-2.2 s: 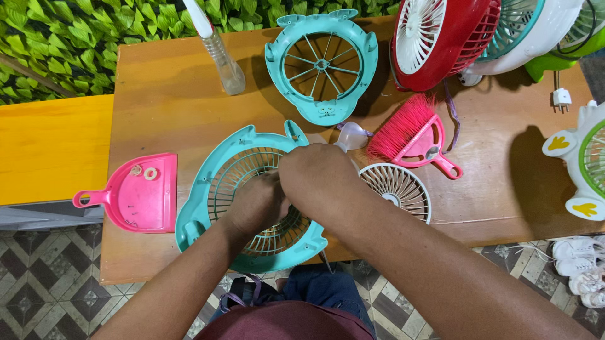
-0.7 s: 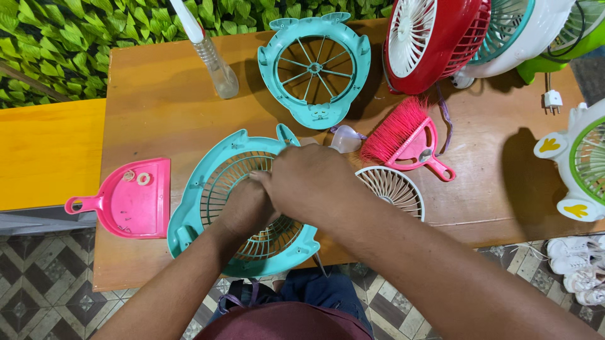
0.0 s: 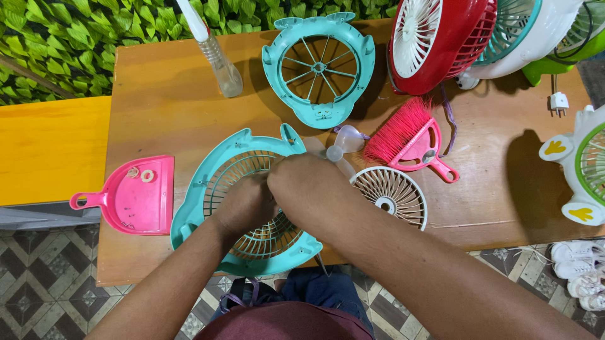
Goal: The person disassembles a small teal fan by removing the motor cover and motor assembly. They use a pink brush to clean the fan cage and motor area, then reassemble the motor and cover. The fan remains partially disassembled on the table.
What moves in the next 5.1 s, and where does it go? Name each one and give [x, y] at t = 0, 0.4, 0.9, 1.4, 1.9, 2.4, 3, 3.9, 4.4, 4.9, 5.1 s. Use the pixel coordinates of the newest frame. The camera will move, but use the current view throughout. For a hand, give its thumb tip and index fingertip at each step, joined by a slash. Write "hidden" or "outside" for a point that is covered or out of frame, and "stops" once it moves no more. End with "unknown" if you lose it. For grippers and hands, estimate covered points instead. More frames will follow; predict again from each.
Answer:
teal fan housing with wire cage: [249, 203] [246, 201] [247, 201] [246, 202] [246, 201] [247, 202] [248, 203] [254, 206] [253, 207] [268, 200] [270, 200]
teal slotted motor cover: hidden hidden hidden hidden hidden hidden hidden [264, 204] [261, 204] [277, 198] [274, 198]
yellow and black screwdriver: hidden hidden hidden hidden hidden hidden hidden hidden [298, 200] [298, 186] [273, 201]
left hand: [279, 196]/[281, 186] [280, 195]/[279, 188] [276, 196]/[277, 190] [279, 198]/[277, 192] [280, 189]/[276, 189] [280, 189]/[279, 188] [280, 185]/[279, 187] [139, 197]/[170, 177] [205, 231]/[175, 214] [225, 230]/[198, 214] [226, 230]/[198, 208]
right hand: [293, 197]/[292, 189] [294, 191]/[290, 185] [291, 195]/[290, 183] [284, 193]/[292, 175] [295, 191]/[295, 178] [291, 184]/[295, 174] [278, 176]/[290, 168] [367, 109]/[353, 134] [291, 208]/[312, 203] [283, 190]/[290, 194] [259, 204]/[270, 204]

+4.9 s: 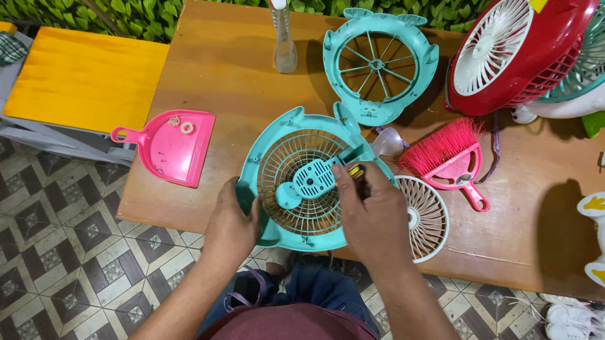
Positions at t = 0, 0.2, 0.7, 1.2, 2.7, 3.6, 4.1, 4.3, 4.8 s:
yellow and black screwdriver: [351, 173] [319, 181] [301, 174] [296, 175] hidden hidden hidden hidden hidden
left hand: [258, 199]/[235, 177] [260, 199]/[237, 172] [259, 200]/[238, 175] [259, 200]/[237, 176] [257, 196]/[233, 157] [280, 192]/[269, 179] [276, 191]/[275, 183] stops
right hand: [337, 173]/[339, 179] [306, 181]/[314, 184] [290, 176]/[306, 179] [287, 182]/[307, 190] [304, 199]/[300, 197] [282, 191]/[284, 178] [280, 188]/[280, 169] [277, 191]/[272, 171] [269, 185]/[267, 171]

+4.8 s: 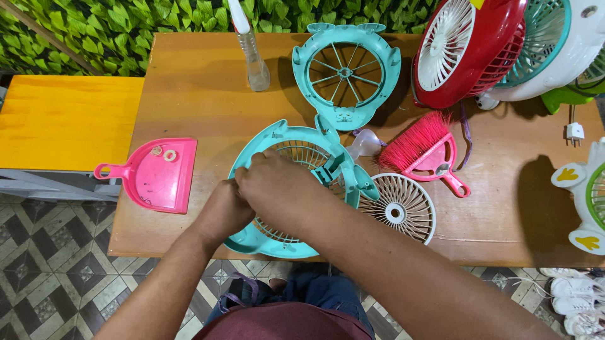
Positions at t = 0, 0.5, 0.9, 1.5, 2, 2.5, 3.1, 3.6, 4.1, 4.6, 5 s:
left hand: [260, 200]/[261, 195] [261, 196]/[260, 193] [266, 201]/[265, 194] [260, 200]/[263, 191] [254, 205]/[260, 187] [256, 210]/[263, 191] [252, 210]/[261, 191] [247, 215]/[261, 197] [259, 218]/[263, 219] [259, 218]/[268, 206] [256, 219]/[263, 211]
right hand: [254, 194]/[250, 180] [267, 195]/[259, 174] [263, 194]/[261, 175] [270, 193]/[272, 179] [280, 196]/[294, 196] [279, 196]/[294, 197] [274, 196]/[294, 201] [270, 219]/[273, 207] [252, 223]/[267, 198] [270, 224]/[272, 207] [263, 229]/[260, 212]

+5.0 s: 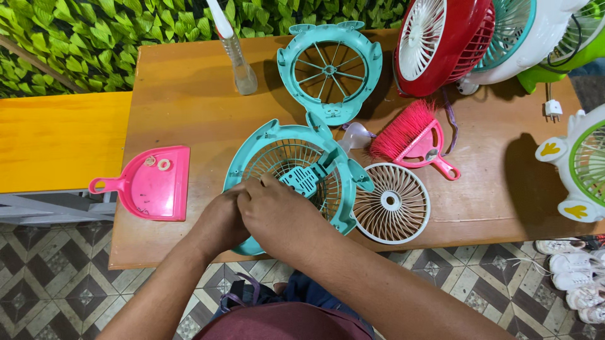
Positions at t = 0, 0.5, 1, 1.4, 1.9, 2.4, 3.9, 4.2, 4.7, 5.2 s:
teal fan housing with wire cage: [291, 189] [290, 188] [290, 187] [286, 188] [296, 184] [304, 182] [299, 178] [303, 175] [291, 179] [288, 180]
yellow and black screwdriver: hidden hidden hidden hidden [354, 172] [364, 173] [364, 178] [337, 159] [291, 161] [281, 164]
left hand: [254, 214]/[260, 206] [250, 210]/[253, 208] [248, 210]/[250, 206] [258, 213]/[264, 203] [269, 210]/[269, 207] [278, 200]/[272, 195] [269, 189]/[268, 189] [240, 176]/[250, 177] [231, 182]/[243, 192] [232, 183]/[242, 196]
right hand: [261, 219]/[256, 204] [263, 222]/[249, 195] [266, 217]/[257, 194] [266, 194]/[271, 190] [361, 161]/[354, 161] [375, 164]/[368, 165] [373, 168]/[367, 167] [325, 160]/[321, 159] [282, 164]/[287, 161] [272, 167]/[279, 163]

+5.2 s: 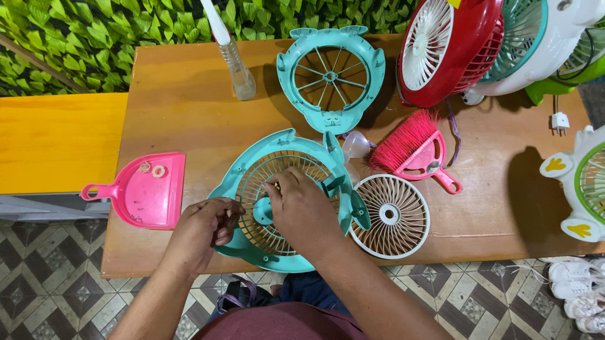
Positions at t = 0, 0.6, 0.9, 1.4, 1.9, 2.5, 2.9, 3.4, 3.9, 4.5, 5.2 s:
teal slotted motor cover: [282, 204] [282, 204] [283, 202] [295, 199] [299, 199] [301, 198] [300, 198] [292, 199] stops
yellow and black screwdriver: [275, 186] [272, 185] [272, 184] [341, 184] [343, 193] [344, 193] [344, 194] [343, 190] [340, 193] [339, 194] [379, 173]
left hand: [226, 201]/[236, 214] [241, 200]/[255, 213] [248, 207]/[252, 198] [261, 213]/[263, 206] [265, 216]/[270, 198] [269, 211]/[269, 198] [272, 207]/[270, 192] [170, 182]/[172, 198] [125, 192]/[134, 204] [154, 208]/[154, 202] [160, 207]/[148, 187]
right hand: [265, 189]/[274, 184] [264, 189]/[274, 183] [263, 191]/[272, 185] [333, 179]/[336, 177] [347, 189]/[345, 189] [348, 189]/[346, 188] [348, 188]/[344, 188] [351, 182]/[346, 183] [351, 184]/[347, 187] [348, 186]/[344, 185] [414, 147]/[394, 158]

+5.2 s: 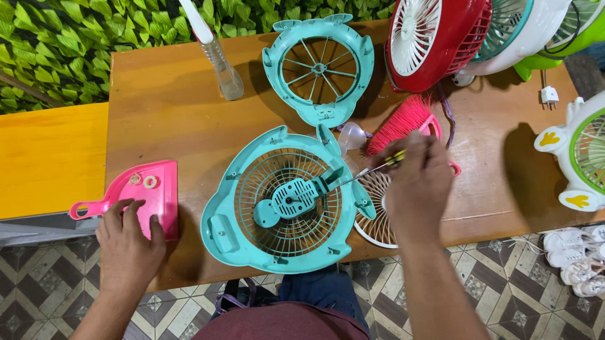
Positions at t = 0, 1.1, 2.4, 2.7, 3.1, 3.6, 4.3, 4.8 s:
teal slotted motor cover: [292, 199] [306, 192] [199, 192] [127, 192] [142, 201] [149, 204] [142, 204] [151, 204]
yellow and black screwdriver: [383, 164] [378, 204] [394, 198] [353, 212] [329, 220] [329, 220] [418, 180] [378, 168]
left hand: [154, 221]/[139, 201] [313, 211]/[301, 169] [208, 221]/[182, 168] [145, 214]/[112, 175] [158, 216]/[128, 186] [165, 220]/[129, 187] [148, 222]/[106, 190] [231, 216]/[218, 203]
right hand: [417, 135]/[397, 147] [356, 202]/[358, 205] [370, 188]/[387, 185] [325, 204]/[344, 196] [299, 215]/[315, 201] [298, 215]/[316, 198] [411, 183]/[408, 187] [371, 172]/[378, 172]

